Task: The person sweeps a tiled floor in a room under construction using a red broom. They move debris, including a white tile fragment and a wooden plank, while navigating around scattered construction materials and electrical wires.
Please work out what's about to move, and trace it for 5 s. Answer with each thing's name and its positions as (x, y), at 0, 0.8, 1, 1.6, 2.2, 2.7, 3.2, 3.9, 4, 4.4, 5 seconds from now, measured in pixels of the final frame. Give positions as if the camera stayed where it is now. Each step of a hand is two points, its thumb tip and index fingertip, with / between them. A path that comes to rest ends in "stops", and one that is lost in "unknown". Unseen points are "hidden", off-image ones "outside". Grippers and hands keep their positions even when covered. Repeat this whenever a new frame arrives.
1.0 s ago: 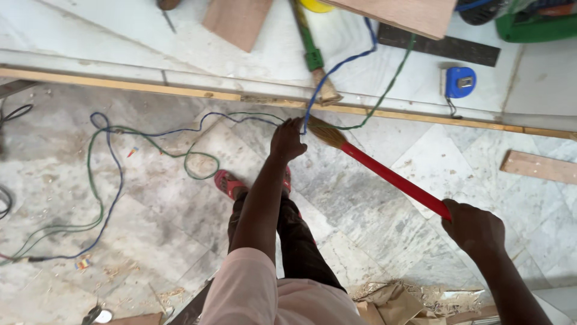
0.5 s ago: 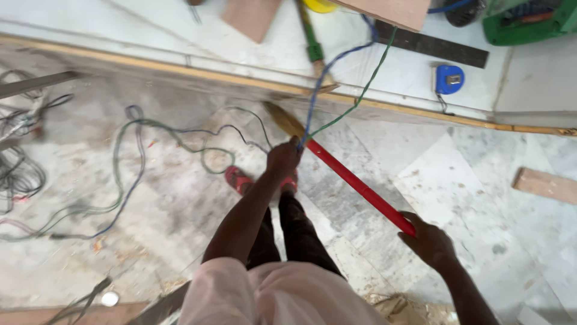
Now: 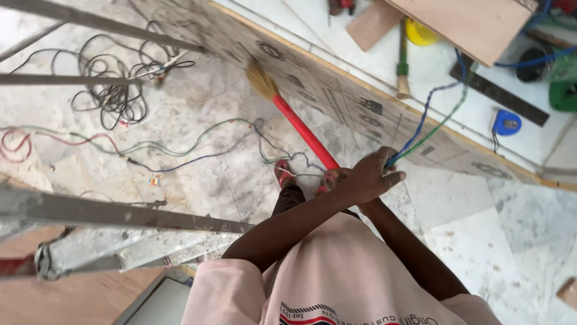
red-handled broom: (296, 122) (279, 67) (279, 71) (321, 153) (260, 182) (288, 147) (256, 133) (235, 97) (230, 85) (217, 84) (210, 99)
blue and green electrical wires: (389, 162) (296, 169) (286, 162) (171, 99) (197, 90) (174, 93) (144, 101) (117, 47) (110, 44) (168, 37) (201, 111)
left hand: (397, 172)/(389, 153) (294, 171)/(289, 166) (282, 163)/(279, 161) (177, 101)/(174, 109) (204, 90)/(202, 92) (174, 101)/(166, 96) (143, 109)/(132, 100) (123, 56)/(96, 36) (118, 53)/(87, 31) (169, 58)/(162, 44) (242, 108)/(242, 91)
right hand: (333, 178)/(336, 168) (404, 108)/(383, 134) (400, 114)/(376, 132) (360, 184)/(358, 186) (267, 204)/(269, 196) (288, 191)/(294, 184) (278, 165)/(278, 153) (272, 130)/(271, 116) (272, 126)/(271, 112) (256, 115)/(253, 103) (249, 134)/(244, 123)

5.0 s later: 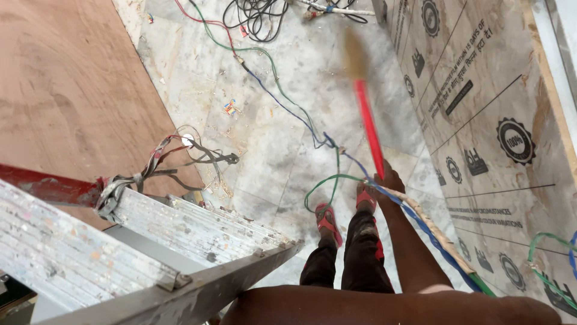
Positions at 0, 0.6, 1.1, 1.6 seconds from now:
red-handled broom: (364, 107) (384, 88) (374, 112) (324, 162)
blue and green electrical wires: (424, 226) (419, 230) (415, 234) (484, 218)
right hand: (372, 176)/(376, 159) (377, 141)/(385, 134) (376, 176)/(382, 166) (367, 237)/(374, 227)

